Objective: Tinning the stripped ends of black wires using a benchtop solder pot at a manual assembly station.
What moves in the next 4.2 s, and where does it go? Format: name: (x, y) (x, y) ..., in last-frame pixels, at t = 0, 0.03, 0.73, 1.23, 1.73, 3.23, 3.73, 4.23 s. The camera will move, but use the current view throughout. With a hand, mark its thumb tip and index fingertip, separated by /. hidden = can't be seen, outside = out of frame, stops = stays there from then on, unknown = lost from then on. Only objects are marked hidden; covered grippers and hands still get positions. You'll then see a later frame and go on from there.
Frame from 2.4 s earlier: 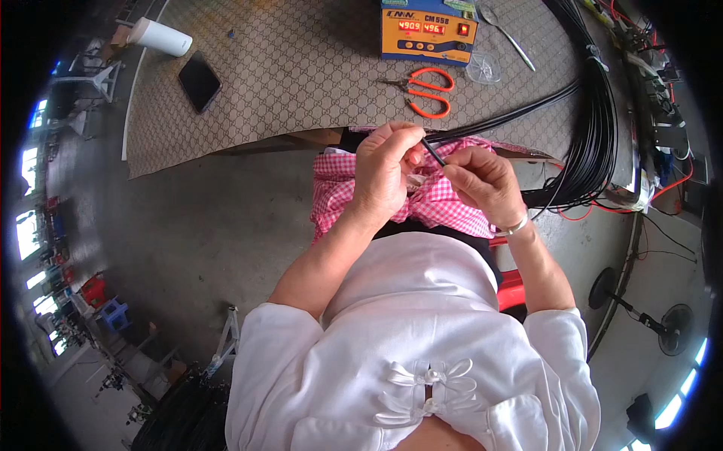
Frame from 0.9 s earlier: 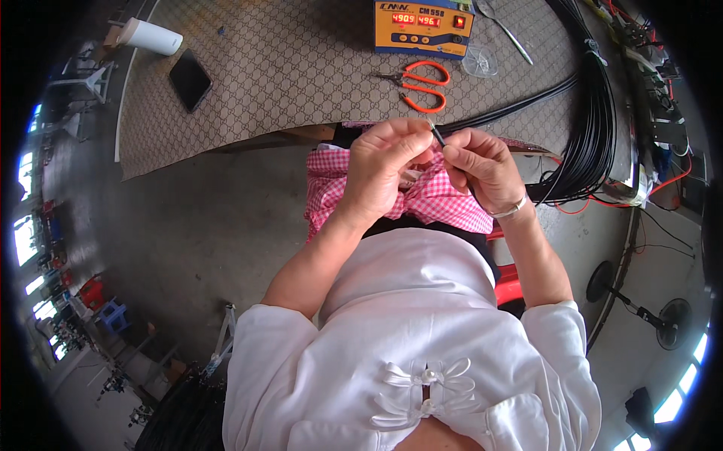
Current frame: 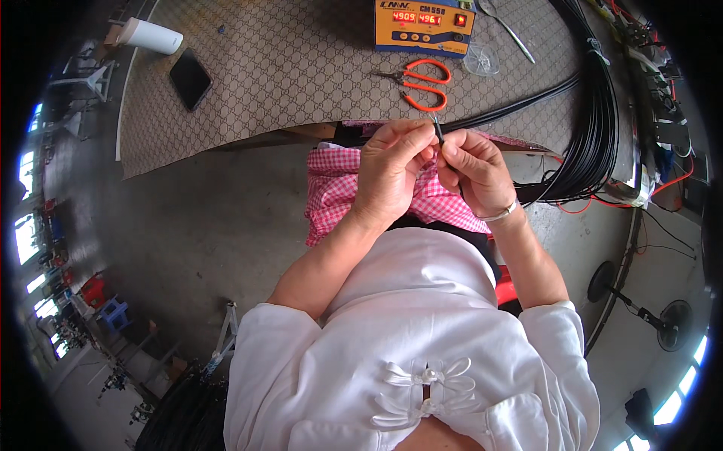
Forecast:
left hand: (419, 128)/(424, 125) (418, 126)/(425, 125) (406, 114)/(418, 127) stops

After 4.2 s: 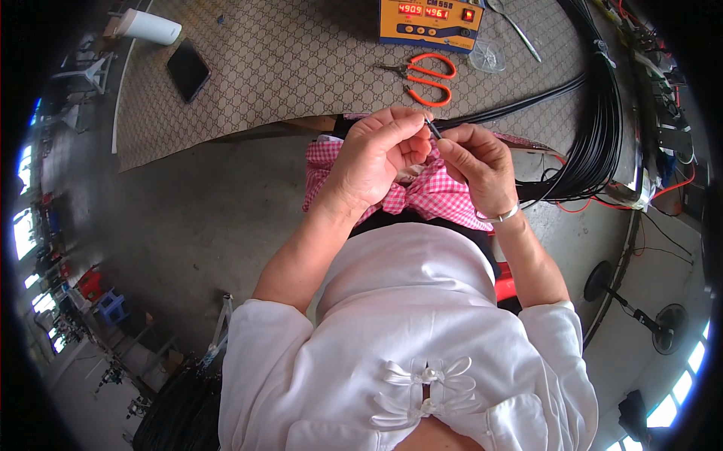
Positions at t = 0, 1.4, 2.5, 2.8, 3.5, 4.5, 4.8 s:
black wire with stripped end: (435, 132) (447, 136) (507, 66) (505, 68) (505, 69) outside outside
left hand: (410, 113)/(425, 116) (418, 113)/(433, 124) (391, 114)/(398, 113) (390, 115)/(397, 114) (393, 116)/(399, 115) (382, 110)/(385, 112) unknown
right hand: (446, 145)/(444, 143) (461, 138)/(446, 147) (517, 66)/(519, 67) (515, 69)/(517, 71) (520, 67)/(518, 69) outside outside

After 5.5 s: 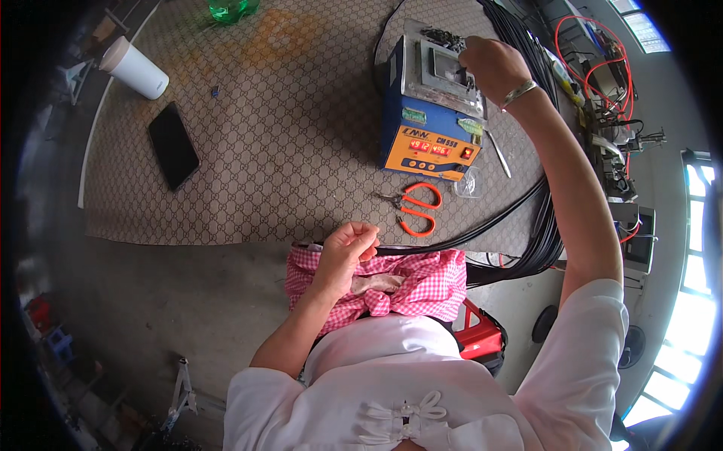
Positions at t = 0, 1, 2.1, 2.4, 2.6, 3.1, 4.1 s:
black wire with stripped end: (464, 69) (470, 69) (471, 80) (483, 122) (493, 142) (491, 164) (477, 167)
left hand: (373, 231)/(375, 232) (371, 229)/(373, 230) (377, 234)/(380, 234) (400, 207)/(405, 203) (439, 186)/(443, 180) (485, 143)/(492, 158) (474, 159)/(471, 158)
right hand: (474, 60)/(474, 60) (479, 62)/(481, 62) (479, 82)/(477, 83) (497, 126)/(488, 125) (506, 149)/(498, 145) (505, 172)/(495, 165) (482, 181)/(482, 174)

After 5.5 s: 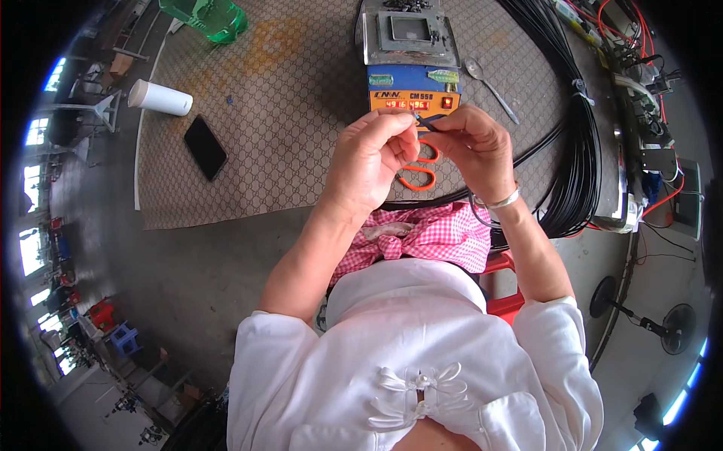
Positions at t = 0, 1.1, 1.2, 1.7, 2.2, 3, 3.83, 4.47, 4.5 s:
black wire with stripped end: (429, 125) (433, 136) (431, 132) (430, 161) (422, 176) (421, 178) (422, 141) (415, 153) (415, 153)
left hand: (399, 114)/(408, 118) (422, 120)/(425, 121) (421, 119)/(426, 122) (421, 121)/(422, 123) (420, 128)/(419, 130) (415, 142)/(410, 138) (390, 123)/(409, 125) (406, 143)/(411, 132) (405, 144)/(411, 133)
right hand: (432, 136)/(439, 129) (441, 123)/(444, 110) (441, 121)/(445, 111) (439, 123)/(446, 116) (437, 127)/(436, 128) (436, 131)/(428, 133) (429, 151)/(426, 152) (414, 162)/(418, 155) (413, 162)/(417, 156)

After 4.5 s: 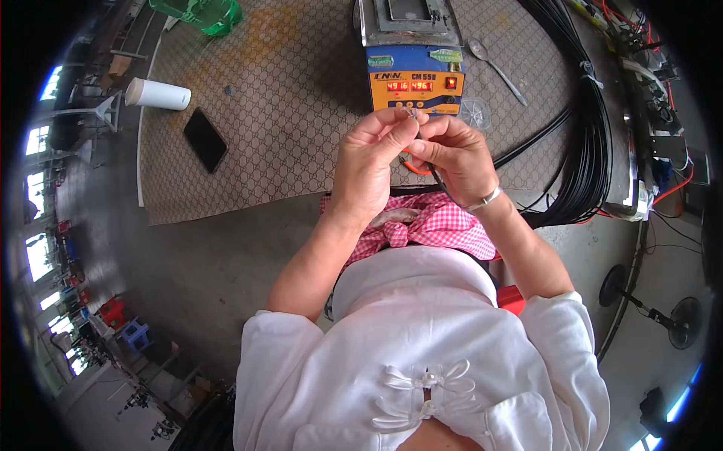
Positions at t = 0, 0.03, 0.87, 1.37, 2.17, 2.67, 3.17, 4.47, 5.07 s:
black wire with stripped end: (418, 133) (417, 134) (358, 200) (357, 206) (355, 207) (354, 206) (359, 185) (386, 144) (391, 131)
orange-handled scissors: (413, 165) (413, 165) (412, 152) (423, 167) (425, 166) (425, 165) (406, 132) (406, 151) (406, 151)
left hand: (407, 122)/(413, 111) (406, 123)/(412, 112) (357, 149)/(370, 144) (365, 152)/(380, 150) (367, 152)/(381, 151) (365, 154)/(379, 152) (360, 147)/(370, 140) (365, 139)/(375, 130) (361, 129)/(369, 128)
right hand: (417, 143)/(421, 136) (416, 143)/(420, 137) (414, 157)/(407, 135) (411, 170)/(396, 161) (407, 177)/(396, 162) (403, 178)/(394, 165) (408, 146)/(398, 130) (399, 148)/(394, 158) (408, 142)/(404, 133)

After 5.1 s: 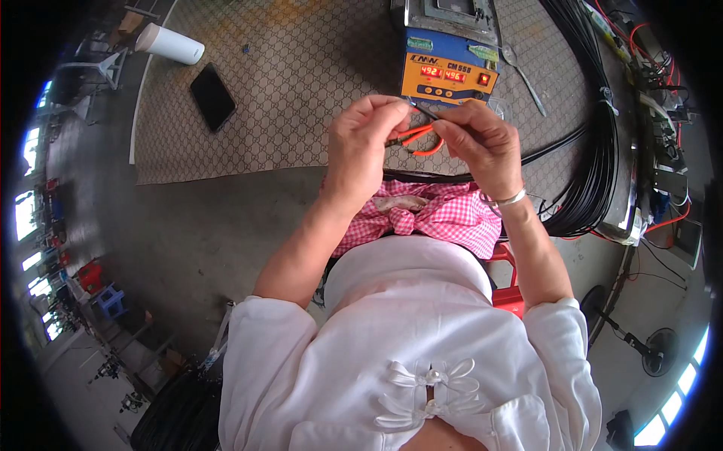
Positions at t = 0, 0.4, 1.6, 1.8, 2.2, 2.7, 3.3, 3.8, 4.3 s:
black wire with stripped end: (427, 113) (456, 80) (478, 18) (478, 17) (481, 20) (480, 75) (486, 109) (492, 131) (508, 168)
left hand: (399, 104)/(406, 105) (415, 94)/(422, 95) (405, 122)/(407, 121) (405, 123)/(408, 122) (408, 125)/(412, 125) (432, 79)/(445, 87) (462, 85)/(478, 101) (476, 117)/(481, 116) (493, 154)/(502, 153)
right hand: (441, 127)/(438, 118) (473, 95)/(472, 86) (488, 17)/(486, 16) (489, 18)/(487, 14) (494, 27)/(489, 25) (490, 88)/(487, 78) (499, 127)/(493, 117) (497, 148)/(501, 135) (506, 183)/(508, 173)

